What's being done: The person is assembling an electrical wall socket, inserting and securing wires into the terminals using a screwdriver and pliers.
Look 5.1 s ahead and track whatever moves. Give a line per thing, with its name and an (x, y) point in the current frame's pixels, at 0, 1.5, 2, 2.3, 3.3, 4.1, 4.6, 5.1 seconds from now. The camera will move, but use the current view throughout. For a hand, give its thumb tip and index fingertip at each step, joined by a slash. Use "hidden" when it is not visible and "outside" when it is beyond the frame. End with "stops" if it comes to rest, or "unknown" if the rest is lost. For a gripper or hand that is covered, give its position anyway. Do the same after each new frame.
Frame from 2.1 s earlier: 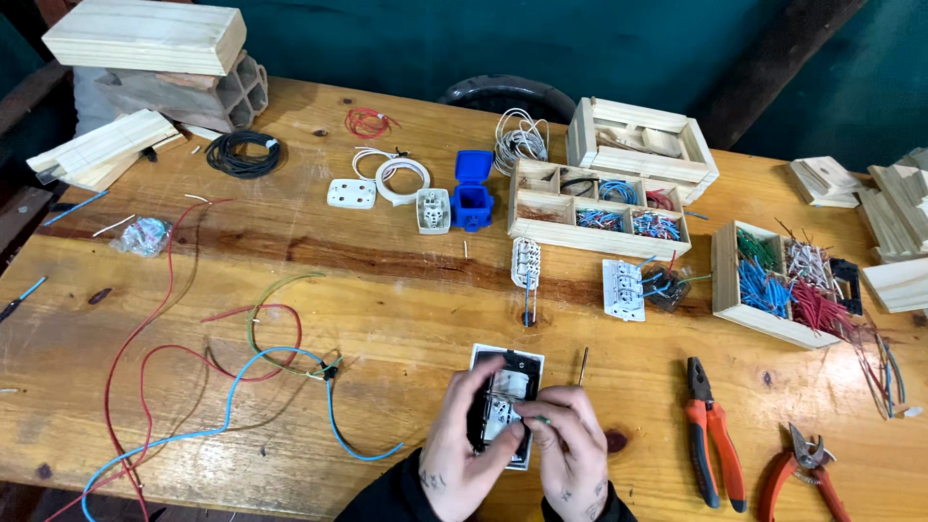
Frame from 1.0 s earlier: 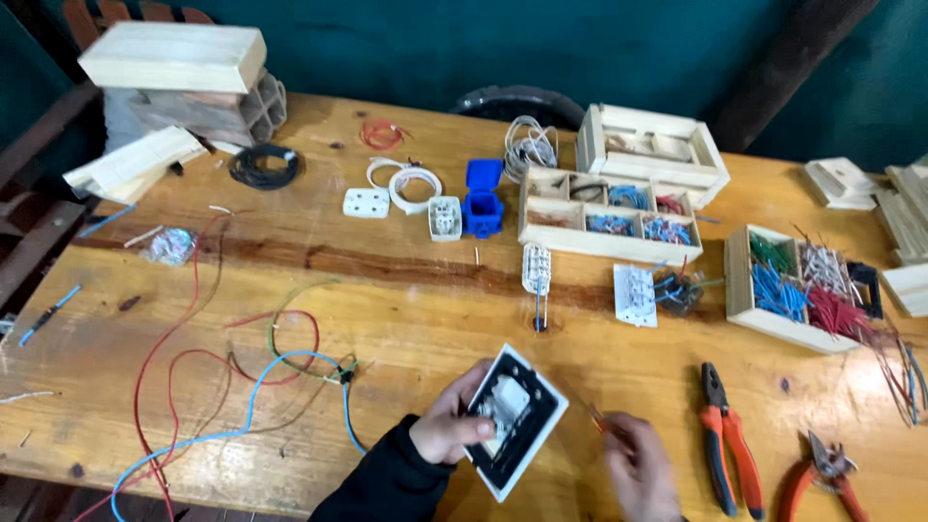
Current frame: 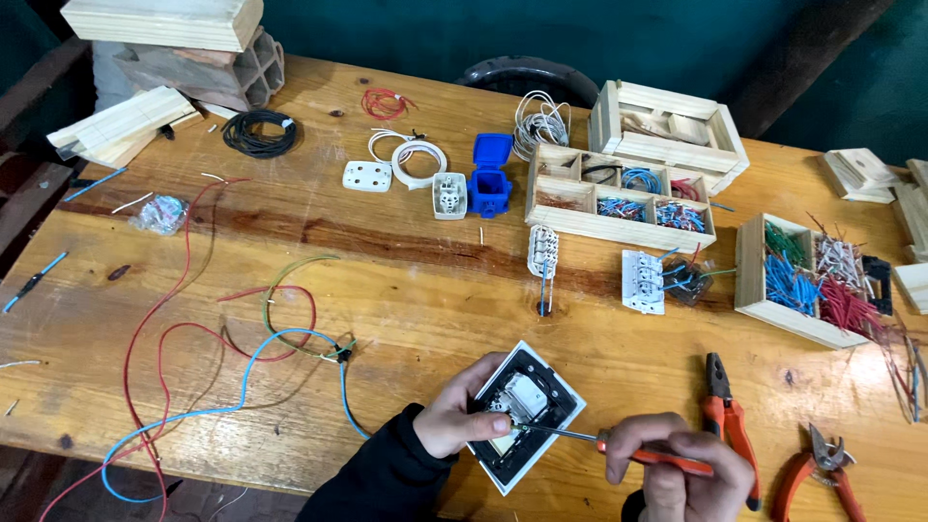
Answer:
black and white wall socket: (522, 416) (495, 427) (504, 436) (499, 428) (501, 441) (497, 435) (490, 425) (495, 433)
orange-handled screwdriver: (612, 445) (586, 449) (590, 476) (577, 448) (582, 468) (586, 467) (584, 438) (587, 467)
left hand: (505, 423)/(526, 370) (499, 421)/(515, 393) (510, 431)/(522, 407) (498, 417)/(517, 390) (505, 430)/(523, 405) (497, 430)/(518, 398) (488, 412)/(509, 384) (500, 429)/(520, 392)
right hand: (669, 478)/(680, 444) (573, 464)/(572, 445) (584, 456)/(554, 458) (588, 493)/(575, 441) (597, 489)/(586, 464) (590, 485)/(586, 452) (622, 481)/(602, 423) (590, 474)/(592, 467)

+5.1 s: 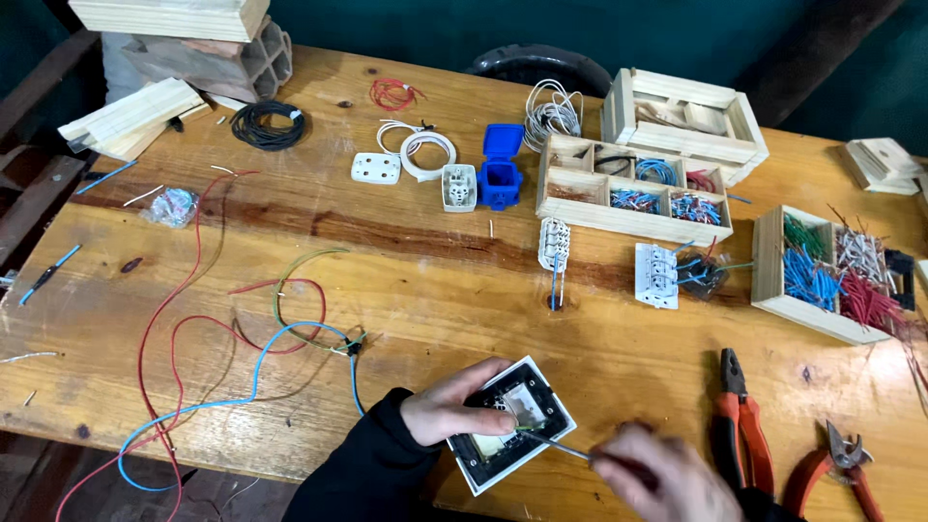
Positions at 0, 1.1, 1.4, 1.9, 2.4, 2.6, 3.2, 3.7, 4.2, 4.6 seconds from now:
orange-handled screwdriver: (597, 460) (591, 453) (592, 457) (599, 473) (596, 457) (603, 477) (603, 465) (605, 455) (600, 474) (613, 485)
left hand: (510, 421)/(530, 384) (500, 416)/(522, 394) (502, 421)/(519, 391) (506, 426)/(525, 409) (503, 425)/(524, 394) (512, 431)/(533, 402) (508, 420)/(527, 396) (508, 420)/(529, 390) (512, 433)/(531, 393) (496, 420)/(526, 379)
right hand: (600, 467)/(602, 460) (606, 478)/(602, 453) (603, 455)/(610, 458) (611, 472)/(611, 468) (610, 485)/(608, 430) (610, 484)/(619, 472) (603, 481)/(620, 459) (609, 493)/(611, 453) (620, 469)/(619, 482) (622, 505)/(625, 477)

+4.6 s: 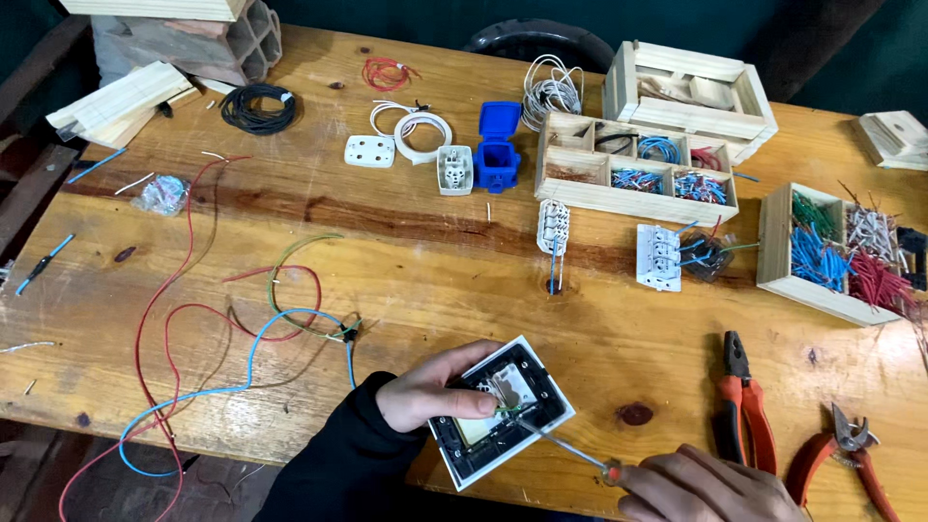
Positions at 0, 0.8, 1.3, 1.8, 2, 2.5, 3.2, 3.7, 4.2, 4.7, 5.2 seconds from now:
black and white wall socket: (499, 412) (498, 415) (495, 422) (494, 419) (499, 427) (500, 396) (534, 338) stops
orange-handled screwdriver: (609, 468) (591, 462) (590, 444) (585, 434) (592, 452) (635, 445) (609, 364) (612, 375) (646, 377) (637, 374) (637, 374)
orange and black combination pliers: (742, 397) (742, 397) (742, 397) (742, 397) (742, 397) (742, 397) (742, 397) (742, 397) (742, 397) (748, 399) (576, 414)
long blue wire: (251, 365) (251, 365) (251, 365) (251, 365) (251, 365) (251, 365) (251, 365) (243, 368) (246, 360) (311, 307) (273, 351)
left hand: (490, 405)/(522, 364) (497, 417)/(521, 383) (496, 410)/(517, 384) (493, 405)/(517, 375) (501, 413)/(523, 392) (498, 386)/(504, 360) (518, 414)/(518, 392) (363, 407)/(371, 387) (415, 401)/(414, 390) (420, 394)/(433, 376) (412, 393)/(421, 380)
right hand: (618, 489)/(622, 460) (604, 479)/(602, 459) (591, 463)/(599, 435) (615, 481)/(609, 424) (599, 471)/(612, 448) (641, 441)/(612, 443) (585, 375)/(596, 380) (606, 384)/(618, 379) (643, 392)/(647, 414) (715, 435)/(732, 433) (578, 474)/(565, 450)

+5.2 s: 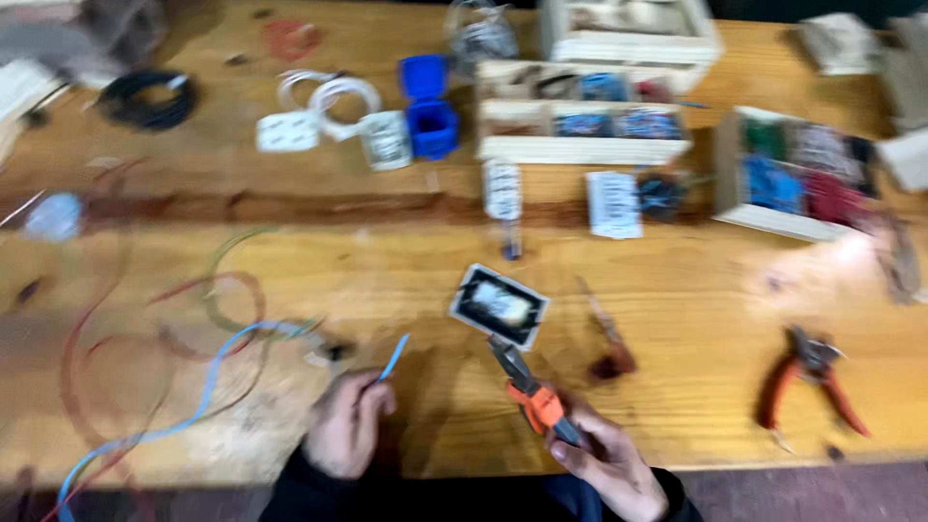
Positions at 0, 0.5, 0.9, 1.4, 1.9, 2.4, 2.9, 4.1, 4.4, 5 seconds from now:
orange and black combination pliers: (539, 403) (414, 424) (403, 421) (402, 422) (412, 416) (400, 421) (406, 427) (707, 335) stops
orange-handled cutting shears: (806, 368) (806, 368) (806, 368) (806, 368) (806, 368) (806, 368) (806, 368) (806, 368) (808, 361) (792, 399)
long blue wire: (210, 380) (201, 409) (207, 406) (209, 406) (205, 404) (199, 408) (141, 376) stops
short blue wire piece: hidden hidden hidden hidden hidden (395, 360) (394, 368) (507, 361) (503, 359) (535, 354)
left hand: (378, 391)/(387, 375) (406, 410)/(391, 402) (395, 405)/(389, 404) (400, 401)/(379, 407) (389, 399)/(385, 399) (374, 403)/(366, 403) (365, 377)/(342, 328) (512, 385)/(518, 362) (511, 376)/(517, 363) (530, 364)/(544, 368)
right hand: (556, 449)/(541, 425) (461, 461)/(444, 425) (450, 459)/(453, 452) (451, 452)/(449, 441) (451, 446)/(464, 448) (426, 437)/(423, 403) (433, 450)/(435, 435) (678, 364)/(727, 334) (754, 385)/(826, 365) (758, 404)/(779, 385)

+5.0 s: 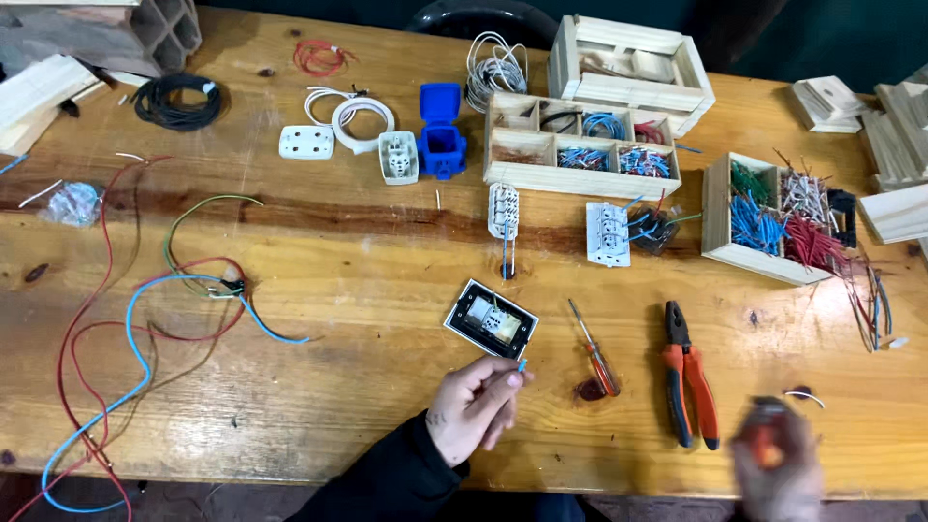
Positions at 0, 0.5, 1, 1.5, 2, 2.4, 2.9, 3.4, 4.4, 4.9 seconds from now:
orange-handled cutting shears: (766, 431) (549, 392) (534, 385) (524, 379) (527, 378) (536, 382) (542, 393) (539, 405) (770, 381) (765, 377)
short blue wire piece: (521, 368) (520, 358) (521, 358) (515, 357) (506, 365) (514, 376) (519, 382) (520, 388) (515, 387) (511, 386)
left hand: (515, 375)/(528, 381) (512, 378)/(522, 364) (507, 382)/(519, 369) (503, 380)/(508, 377) (500, 383)/(508, 370) (510, 391)/(513, 377) (510, 398)/(519, 378) (504, 400)/(516, 389) (505, 401)/(507, 390) (506, 401)/(503, 394)
right hand: (734, 435)/(754, 417) (543, 423)/(560, 360) (530, 419)/(548, 351) (523, 395)/(539, 354) (527, 380)/(540, 362) (529, 395)/(548, 364) (519, 416)/(547, 382) (522, 457)/(529, 400) (765, 378)/(785, 384) (524, 388)/(523, 391)

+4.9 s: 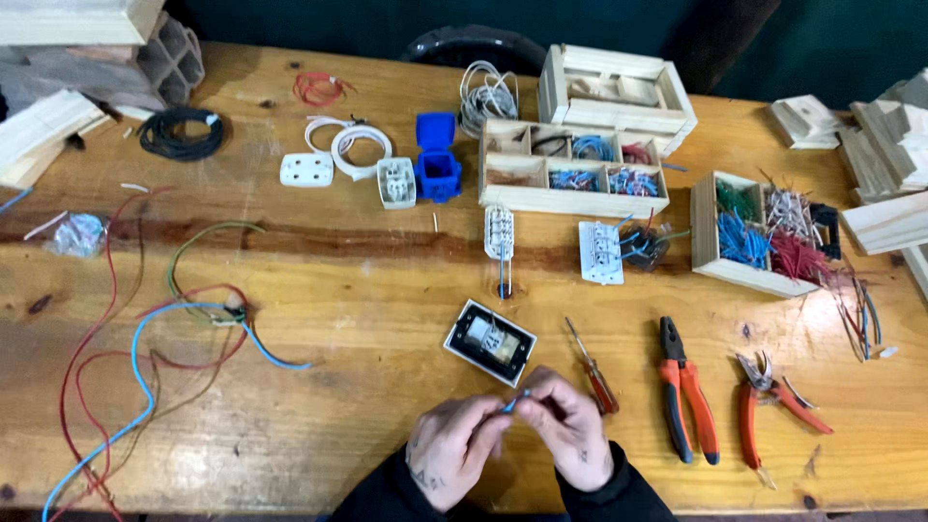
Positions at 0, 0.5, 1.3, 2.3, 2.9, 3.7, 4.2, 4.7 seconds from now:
short blue wire piece: (512, 405) (475, 379) (499, 429) (484, 426) (486, 428) (496, 431) (477, 407) (503, 411)
left hand: (508, 420)/(505, 413) (469, 388)/(478, 389) (488, 440)/(493, 446) (493, 439)/(484, 422) (493, 442)/(486, 420) (483, 439)/(494, 450) (469, 417)/(482, 432) (490, 421)/(491, 418)
right hand: (525, 406)/(524, 409) (603, 221)/(604, 221) (510, 421)/(505, 427) (500, 412)/(501, 420) (505, 413)/(505, 424) (513, 412)/(509, 424) (536, 394)/(526, 389) (518, 438)/(528, 431)

